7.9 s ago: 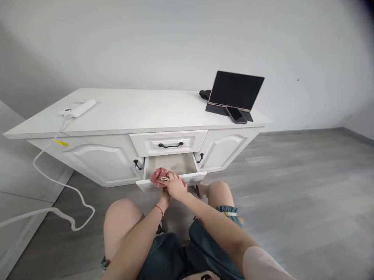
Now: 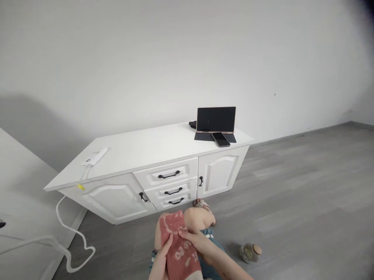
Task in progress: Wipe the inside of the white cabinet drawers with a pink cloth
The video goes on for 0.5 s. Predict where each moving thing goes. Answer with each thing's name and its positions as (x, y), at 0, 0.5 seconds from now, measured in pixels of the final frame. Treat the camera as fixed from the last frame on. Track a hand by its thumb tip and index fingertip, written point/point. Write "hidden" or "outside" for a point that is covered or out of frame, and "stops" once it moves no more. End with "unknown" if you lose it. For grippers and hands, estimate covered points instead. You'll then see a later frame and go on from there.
pink cloth: (180, 247) (185, 236)
left hand: (176, 235)/(179, 230) (186, 241)/(183, 225)
right hand: (179, 231)/(175, 234) (188, 217)/(184, 218)

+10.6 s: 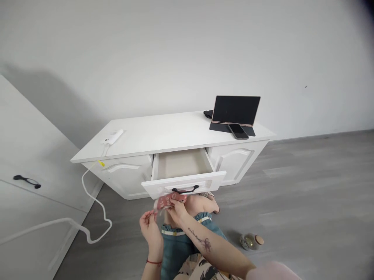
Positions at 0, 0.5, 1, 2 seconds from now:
pink cloth: (167, 203) (167, 185) (183, 192) (215, 204)
white drawer with black handle: (184, 178) (184, 178) (183, 179) (181, 163)
left hand: (153, 212)/(150, 213) (176, 204)/(172, 201) (181, 193)/(180, 192) (179, 168)/(178, 168)
right hand: (168, 199)/(172, 198) (175, 186)/(176, 185) unknown

